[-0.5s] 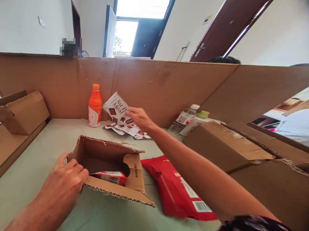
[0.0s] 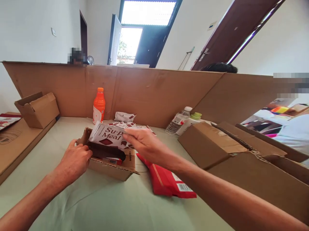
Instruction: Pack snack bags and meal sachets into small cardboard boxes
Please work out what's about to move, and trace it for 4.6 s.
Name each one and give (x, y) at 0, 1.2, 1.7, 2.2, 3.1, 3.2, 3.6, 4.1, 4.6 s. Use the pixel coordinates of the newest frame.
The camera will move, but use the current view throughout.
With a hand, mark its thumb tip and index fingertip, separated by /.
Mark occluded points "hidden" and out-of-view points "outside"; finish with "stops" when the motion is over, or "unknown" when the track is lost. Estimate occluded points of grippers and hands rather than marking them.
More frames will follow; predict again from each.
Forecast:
white meal sachet: (110, 135) (105, 152) (105, 152) hidden hidden hidden hidden hidden hidden
white meal sachet: hidden (126, 120) (110, 136) (101, 151) (108, 152) (108, 152) (108, 152) hidden hidden
white meal sachet: (125, 117) (125, 117) (125, 117) (125, 117) (136, 106) (137, 105) (119, 123) (101, 148) (114, 155)
left hand: (85, 155)/(88, 160) (87, 155)/(91, 158) (85, 155)/(89, 158) (83, 153)/(96, 142) unknown
right hand: (122, 135)/(128, 146) (129, 116)/(128, 116) (126, 140)/(115, 141) (111, 150)/(102, 153) unknown

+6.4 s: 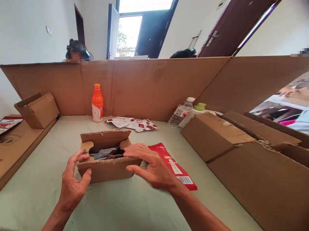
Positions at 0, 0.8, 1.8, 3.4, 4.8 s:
small cardboard box with tape residue: (107, 158) (110, 161) (111, 160) (108, 161) (99, 165)
white meal sachet: (105, 153) (95, 158) hidden hidden hidden
left hand: (87, 167)/(84, 152) (89, 175)/(91, 171) (88, 171)/(91, 170) (89, 168)/(89, 153) unknown
right hand: (127, 166)/(123, 155) (100, 163)/(104, 169) (95, 166)/(100, 171) (130, 176)/(124, 150) (127, 188)/(123, 160)

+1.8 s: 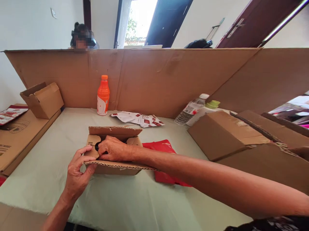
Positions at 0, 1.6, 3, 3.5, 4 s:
small cardboard box with tape residue: (115, 153) (112, 153) (104, 157) (205, 119) (202, 135)
left hand: (93, 162)/(96, 161) (94, 160)/(93, 145) unknown
right hand: (99, 158)/(105, 162) (134, 169)/(129, 144) (131, 180)/(128, 153) (234, 151)/(256, 127) (210, 156)/(228, 140)

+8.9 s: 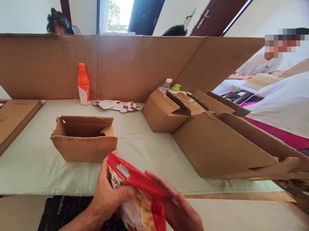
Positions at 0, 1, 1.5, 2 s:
red snack bag: (138, 196) (123, 171) (142, 169) (114, 114)
left hand: (139, 195)/(115, 152) (119, 178)/(116, 182) (115, 189)/(121, 179) (69, 151)/(77, 149)

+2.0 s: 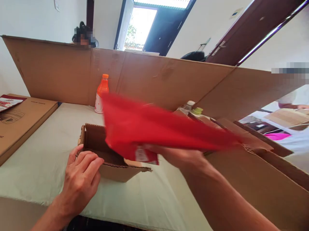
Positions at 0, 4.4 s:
small cardboard box with torn flaps: (110, 157) (119, 161)
red snack bag: (154, 132) (122, 164)
left hand: (93, 163)/(104, 163) (105, 172)/(122, 174)
right hand: (130, 147)/(125, 143) (138, 147)/(131, 149)

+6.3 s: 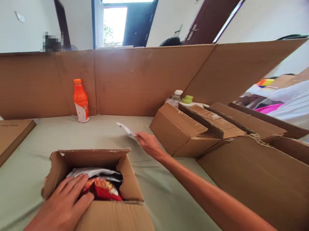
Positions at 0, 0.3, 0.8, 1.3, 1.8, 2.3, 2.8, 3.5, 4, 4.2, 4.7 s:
small cardboard box with torn flaps: (94, 186) (98, 194) (100, 187) (102, 185) (98, 184) (97, 185) (94, 182) (95, 179) (95, 192) (95, 188) (89, 176)
white meal sachet: (128, 132) (167, 124) (90, 172) (87, 171) (84, 172) (88, 172) (90, 167) (91, 171) (91, 181) (91, 181) (90, 172)
left hand: (71, 228)/(94, 199) outside/(94, 207) outside/(92, 204) outside/(94, 204) outside/(92, 206) outside/(88, 204) outside/(90, 193) (77, 181)/(80, 179) outside/(86, 199) outside/(91, 204) (64, 201)/(84, 184)
right hand: (139, 135)/(133, 136) (171, 132)/(164, 129) (109, 170)/(102, 170) (100, 166)/(96, 172) (94, 172)/(84, 171) (103, 167)/(93, 159) (107, 166)/(98, 160) (105, 167)/(97, 161) (126, 192)/(122, 203) (118, 187)/(121, 194) (103, 176)/(118, 172)

